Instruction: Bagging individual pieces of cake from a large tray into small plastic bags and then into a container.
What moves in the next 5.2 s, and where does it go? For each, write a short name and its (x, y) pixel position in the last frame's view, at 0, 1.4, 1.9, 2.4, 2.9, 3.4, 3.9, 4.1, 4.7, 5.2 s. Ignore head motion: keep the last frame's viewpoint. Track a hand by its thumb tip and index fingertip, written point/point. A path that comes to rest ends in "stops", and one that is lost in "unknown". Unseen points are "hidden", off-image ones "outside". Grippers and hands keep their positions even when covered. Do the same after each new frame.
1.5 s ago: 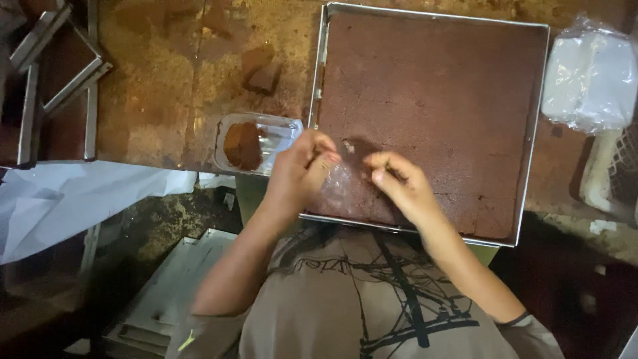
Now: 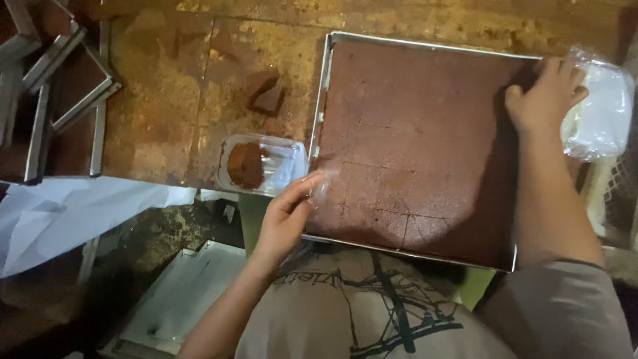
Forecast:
brown cake piece: hidden (519, 81) (391, 139) (329, 187) (355, 185) hidden hidden hidden hidden hidden
brown cake piece: hidden hidden (483, 76) (483, 76) (483, 76) (483, 76) (489, 74) (489, 62) (418, 178) (419, 213)
small clear plastic bag: hidden (293, 173) (291, 165) (302, 156) (326, 160) hidden hidden hidden hidden hidden
small clear plastic bag: hidden hidden hidden hidden hidden (382, 188) (331, 185) (357, 216) (353, 171) (416, 216)
left hand: (308, 203)/(325, 179) (293, 182)/(295, 179) (288, 186)/(304, 168) (317, 190)/(333, 160) (325, 183)/(346, 160) (372, 223)/(401, 213) (362, 206)/(361, 201) (357, 211)/(372, 207) (351, 192)/(365, 157) (323, 182)/(323, 177)
right hand: (515, 94)/(538, 72) (509, 85)/(510, 67) (403, 153)/(399, 135) (354, 211)/(339, 203) (377, 206)/(364, 200) (402, 189)/(378, 165) (485, 68)/(503, 77) (485, 80)/(496, 78) (438, 195)/(434, 187) (431, 204)/(386, 189)

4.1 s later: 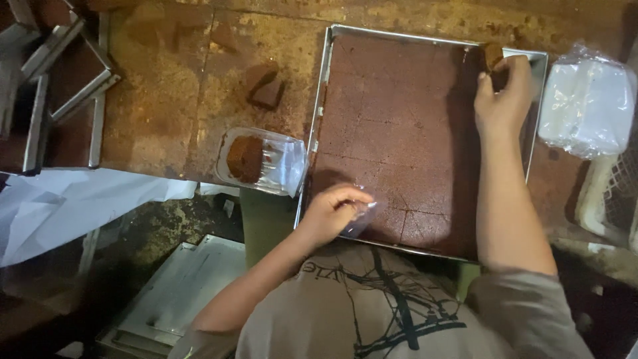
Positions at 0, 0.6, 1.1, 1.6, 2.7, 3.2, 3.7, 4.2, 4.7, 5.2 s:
brown cake piece: (492, 58) (419, 173) (419, 207) hidden hidden hidden hidden hidden hidden hidden
brown cake piece: hidden hidden hidden (446, 64) (455, 57) (344, 173) hidden hidden hidden hidden
brown cake piece: hidden hidden hidden hidden hidden hidden hidden hidden (410, 63) (431, 61)
small clear plastic bag: (357, 211) (353, 166) (416, 210) hidden hidden hidden hidden hidden hidden hidden
small clear plastic bag: hidden hidden hidden hidden (291, 172) (299, 164) (382, 99) hidden hidden hidden
left hand: (357, 207)/(372, 203) (351, 187)/(366, 152) (323, 177)/(323, 172) (295, 175)/(289, 167) (295, 187)/(297, 188) (303, 194)/(319, 159) (305, 183)/(298, 164) (294, 178)/(290, 171) (325, 183)/(341, 162) (295, 183)/(298, 178)
right hand: (489, 76)/(499, 73) (438, 190)/(434, 182) (431, 199)/(386, 183) (393, 196)/(410, 161) (434, 67)/(459, 59) (364, 192)/(357, 185) (425, 100)/(412, 71) (425, 74)/(447, 35) (342, 193)/(352, 197) (421, 51)/(438, 60)

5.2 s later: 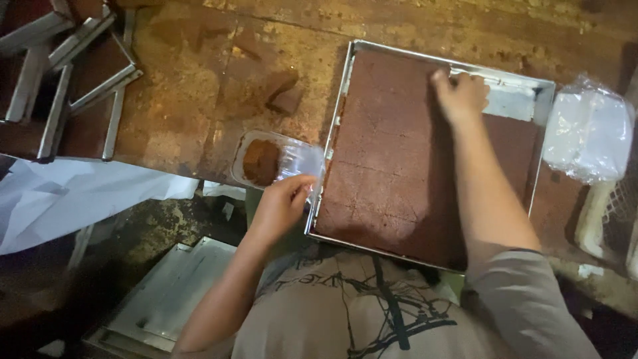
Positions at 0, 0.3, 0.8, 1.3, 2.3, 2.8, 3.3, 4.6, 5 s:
brown cake piece: (446, 82) (390, 78) (412, 217) hidden hidden hidden hidden hidden hidden
brown cake piece: hidden hidden hidden hidden hidden (419, 81) (419, 81) (414, 119) (479, 176)
small clear plastic bag: hidden hidden hidden hidden hidden hidden hidden (302, 171) (356, 190)
left hand: (311, 189)/(315, 185) (301, 184)/(316, 166) (338, 183)/(338, 168) (318, 193)/(312, 191) outside unknown
right hand: (438, 72)/(452, 82) (397, 101)/(394, 83) (412, 182)/(394, 200) (415, 92)/(433, 73) (498, 174)/(527, 140) (580, 210)/(619, 171) (559, 196)/(583, 164) (411, 136)/(433, 124) (472, 187)/(491, 179)

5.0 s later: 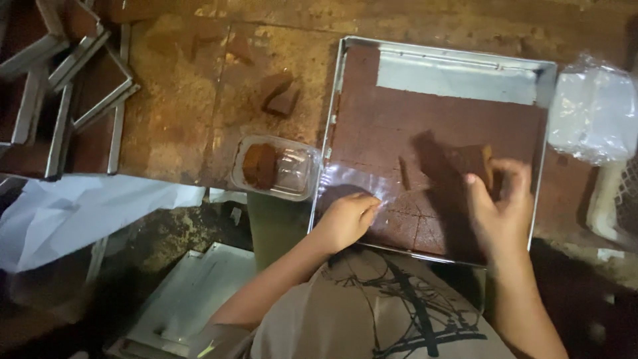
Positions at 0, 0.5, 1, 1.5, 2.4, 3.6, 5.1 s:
brown cake piece: (475, 166) (396, 195) hidden hidden hidden hidden hidden
brown cake piece: hidden hidden hidden (363, 66) (363, 66) (400, 140) hidden
small clear plastic bag: (357, 187) (350, 186) (432, 109) hidden hidden hidden hidden
small clear plastic bag: hidden hidden (359, 176) (366, 195) (404, 178) hidden hidden
left hand: (375, 209)/(378, 207) (376, 213)/(392, 173) (382, 213)/(378, 186) (368, 188)/(374, 180) (352, 179)/(339, 161) (302, 187)/(312, 165) (350, 224)/(356, 221)
right hand: (473, 177)/(492, 167) (416, 218)/(404, 205) (486, 168)/(500, 127) (415, 200)/(419, 168) (424, 176)/(398, 138) (410, 158)/(419, 142) (596, 160)/(609, 141)

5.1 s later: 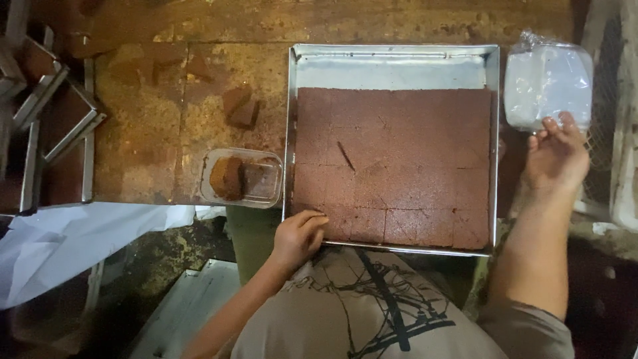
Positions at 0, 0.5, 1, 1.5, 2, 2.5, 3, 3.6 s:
right hand: (551, 134)/(563, 114) (528, 124)/(555, 111) (532, 112)/(557, 104) (555, 103)/(569, 90) (531, 109)/(556, 98) (529, 112)/(555, 114) (541, 111)/(553, 111) (547, 109)/(557, 99)

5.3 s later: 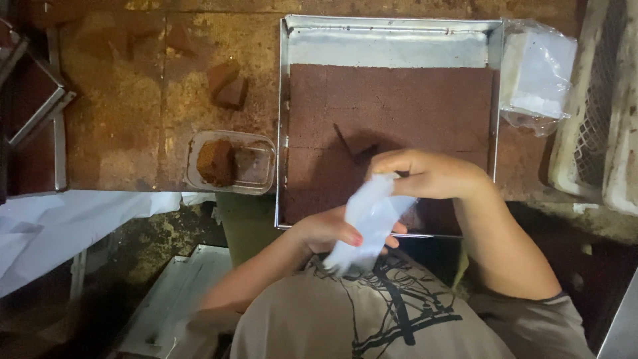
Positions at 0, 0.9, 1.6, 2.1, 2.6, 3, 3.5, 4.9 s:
stack of small plastic bags: (367, 221) hidden (571, 141) (540, 168) (403, 223) (342, 208) (285, 170) (245, 165)
left hand: (358, 245)/(397, 218) (378, 207)/(397, 207) (387, 231)/(399, 228) (400, 252)/(404, 241) (397, 236)/(372, 140) (325, 209)/(371, 186) (284, 196)/(296, 133) (248, 172)/(250, 163)
right hand: (381, 191)/(362, 188) (430, 255)/(431, 253) (548, 133)/(574, 120) (524, 148)/(533, 143) (400, 185)/(413, 185) (415, 131)/(380, 121) (327, 224)/(320, 195) (331, 163)/(328, 145)

